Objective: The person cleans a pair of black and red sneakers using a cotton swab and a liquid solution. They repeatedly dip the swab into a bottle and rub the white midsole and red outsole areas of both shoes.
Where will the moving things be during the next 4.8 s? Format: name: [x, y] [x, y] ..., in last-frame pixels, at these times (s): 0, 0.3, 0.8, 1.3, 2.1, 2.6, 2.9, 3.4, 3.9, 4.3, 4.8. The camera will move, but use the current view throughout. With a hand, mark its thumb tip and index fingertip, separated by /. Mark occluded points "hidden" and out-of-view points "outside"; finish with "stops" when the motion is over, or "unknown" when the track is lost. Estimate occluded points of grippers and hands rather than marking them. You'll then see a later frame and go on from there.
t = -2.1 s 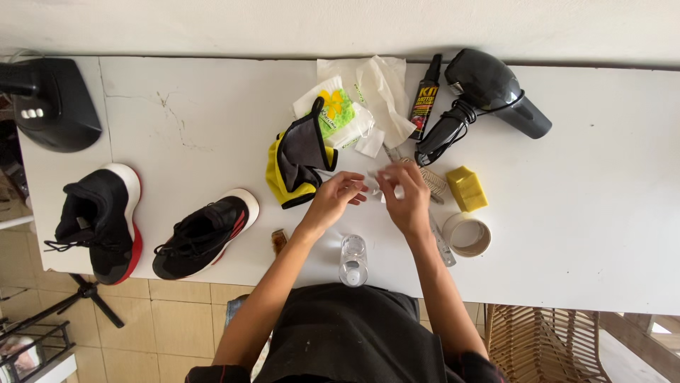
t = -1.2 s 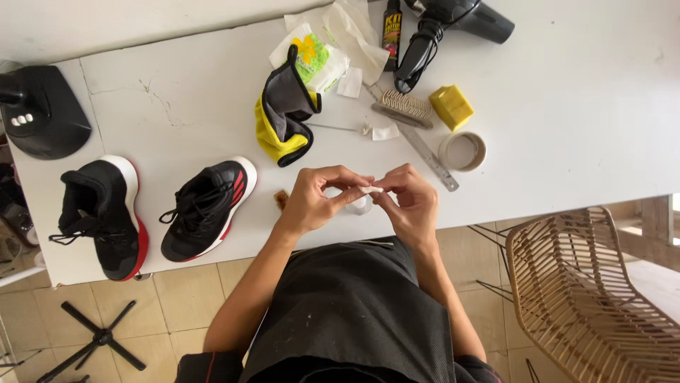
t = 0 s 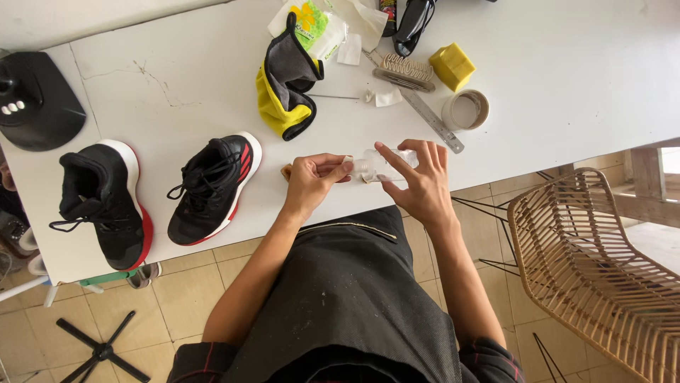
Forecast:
small white cotton pad: [350, 164] [354, 169] [347, 174] [320, 173] [326, 167] [323, 163] [320, 162] [298, 169] [295, 201] [263, 214] [244, 115]
clear plastic bottle: [385, 165] [400, 166] [389, 164] [352, 165] [355, 158] [366, 154] [362, 152] [332, 154] [346, 144] stops
left hand: [355, 164]/[352, 158] [351, 161]/[357, 167] [348, 170]/[346, 169] [325, 178]/[323, 172] [328, 162]/[326, 161] [323, 161]/[329, 159] [314, 159]/[321, 159] [302, 170]/[305, 166] [299, 200]/[297, 194] [253, 225]/[257, 218] [166, 231]/[181, 228]
right hand: [384, 174]/[377, 147] [392, 171]/[373, 158] [382, 176]/[354, 161] [359, 174]/[336, 152] [356, 170]/[341, 142] [361, 165]/[334, 149] [360, 167]/[327, 149] [330, 163]/[329, 132] [300, 193]/[303, 174] [262, 215]/[259, 205] [242, 109]/[242, 106]

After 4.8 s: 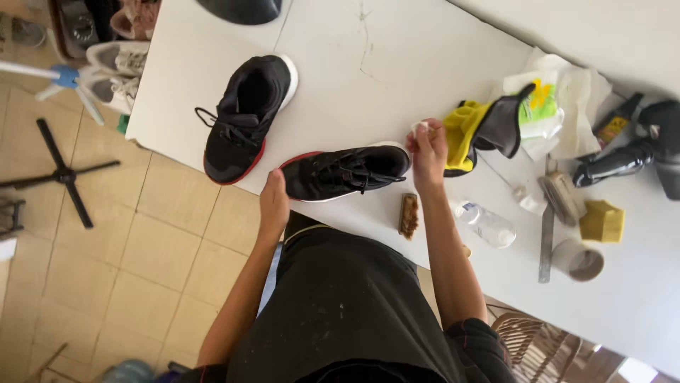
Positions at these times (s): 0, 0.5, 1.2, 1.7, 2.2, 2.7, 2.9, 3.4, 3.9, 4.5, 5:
small white cotton pad: [420, 129] [370, 224] [323, 200] [326, 208] [318, 211] [314, 235] [310, 225] [307, 251] [307, 243] [311, 210] [316, 209]
black and red sneaker: [344, 172] [330, 212] [303, 217] [308, 214] [305, 210] [304, 210] [302, 209] [305, 207] [306, 202] [302, 202] [301, 200]
left hand: [278, 173]/[280, 171] [329, 123]/[336, 143] [334, 141]/[332, 154] [341, 139]/[332, 155] [332, 139]/[331, 147] [328, 138]/[321, 147] [326, 138]/[321, 147] [329, 135]/[324, 143] [329, 132]/[321, 139] [328, 131]/[323, 139] [323, 127]/[319, 137]
right hand: [423, 123]/[425, 121] [376, 222]/[376, 222] [327, 202]/[326, 200] [326, 211]/[327, 207] [320, 213]/[320, 211] [318, 235]/[314, 230] [313, 225]/[311, 225] [310, 252]/[307, 250] [309, 246]/[308, 243] [312, 211]/[313, 209] [320, 209]/[317, 209]

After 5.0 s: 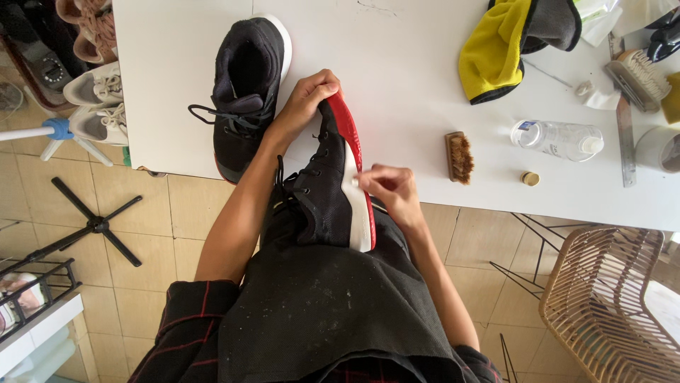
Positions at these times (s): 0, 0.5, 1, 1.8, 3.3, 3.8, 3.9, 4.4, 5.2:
small white cotton pad: [356, 182] [362, 236] [360, 218] [367, 187] [356, 228] [393, 211] [426, 189] [421, 178] [386, 184]
black and red sneaker: [334, 178] [336, 178] [340, 177] [338, 142] [345, 156] [361, 177] [376, 186] [385, 195] [371, 166]
left hand: [335, 86]/[333, 100] [341, 85]/[337, 98] [348, 85]/[342, 98] [343, 216]/[310, 188] [331, 146]/[316, 182] [356, 162]/[340, 184] [394, 234]/[351, 190] [405, 175]/[376, 171] [376, 129]/[355, 141]
right hand: [360, 180]/[356, 181] [369, 234]/[363, 235] [366, 217]/[362, 215] [373, 184]/[368, 182] [371, 236]/[360, 224] [405, 207]/[396, 199] [439, 184]/[426, 186] [427, 176]/[422, 173] [390, 183]/[391, 180]

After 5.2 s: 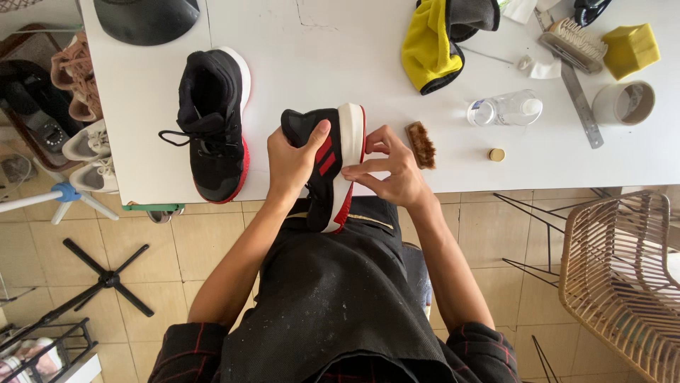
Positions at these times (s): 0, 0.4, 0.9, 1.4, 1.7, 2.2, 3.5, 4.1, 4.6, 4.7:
small white cotton pad: [343, 173] [361, 123] [352, 117] [343, 135] [342, 120] [342, 139] [322, 161] [332, 172] [335, 174] [335, 189]
black and red sneaker: [330, 162] [334, 165] [330, 160] [327, 157] [324, 154] [324, 153] [307, 142] [309, 136] stops
left hand: [327, 127]/[313, 142] [336, 131]/[322, 139] [334, 113]/[319, 129] [337, 112]/[310, 120] [336, 111]/[310, 120] [334, 112]/[306, 121] [319, 106]/[278, 111] [325, 113]/[277, 107] stops
right hand: [347, 172]/[346, 168] [361, 123]/[364, 130] [354, 117]/[354, 114] [343, 135]/[343, 132] [343, 123]/[341, 118] [345, 141]/[339, 140] [327, 159]/[324, 160] [338, 172]/[335, 173] [340, 178]/[334, 178] [345, 191]/[337, 192]

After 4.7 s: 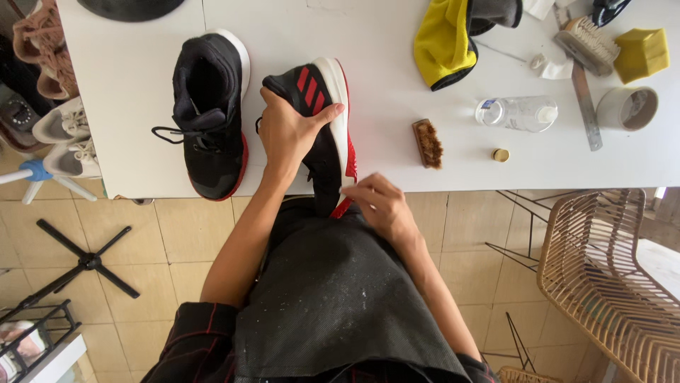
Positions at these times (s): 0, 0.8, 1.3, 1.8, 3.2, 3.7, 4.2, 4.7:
small white cotton pad: [342, 190] [345, 177] [337, 201] [333, 213] [400, 188] [392, 189] [415, 193] [471, 185]
black and red sneaker: [320, 135] [321, 138] [318, 135] [314, 133] [346, 134] stops
left hand: [335, 108]/[281, 95] [338, 106]/[277, 97] [335, 103]/[275, 96] [329, 100]/[273, 95] [404, 191]/[400, 195] [390, 184]/[388, 192] [414, 195]/[412, 195] [472, 183]/[467, 195]
right hand: [352, 193]/[344, 194] [350, 179]/[344, 179] [343, 200]/[340, 203] [340, 212]/[338, 214] [393, 192]/[402, 186] [390, 193]/[394, 187] [415, 196]/[428, 187] [472, 182]/[471, 180]

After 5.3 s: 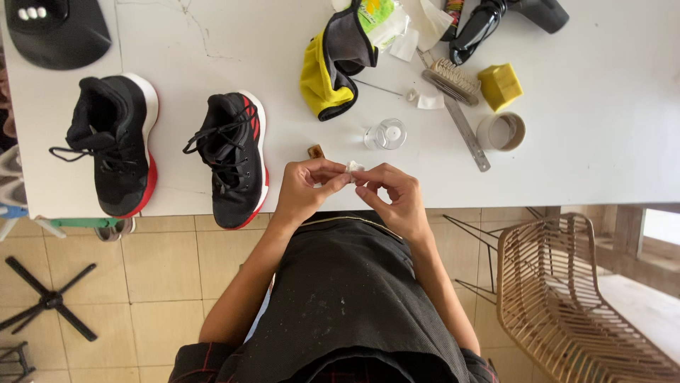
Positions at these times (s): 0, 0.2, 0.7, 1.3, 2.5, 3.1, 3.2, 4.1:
small white cotton pad: [354, 170] [354, 177] [350, 174] [343, 162] [255, 197] [163, 149] [173, 142] [50, 184]
black and red sneaker: [115, 145] [115, 145] [115, 145] [115, 145] [115, 145] [123, 150] [121, 149] [134, 223]
left hand: [351, 180]/[349, 171] [348, 183]/[349, 175] [346, 183]/[345, 171] [342, 163]/[342, 160] [233, 201]/[240, 202] [123, 191]/[136, 203] [109, 191]/[123, 201] [94, 166]/[101, 155]
right hand: [355, 188]/[354, 176] [360, 182]/[364, 172] [357, 172]/[355, 170] [347, 171]/[350, 162] [256, 201]/[254, 195] [157, 143]/[163, 143] [167, 134]/[170, 136] [57, 180]/[45, 184]

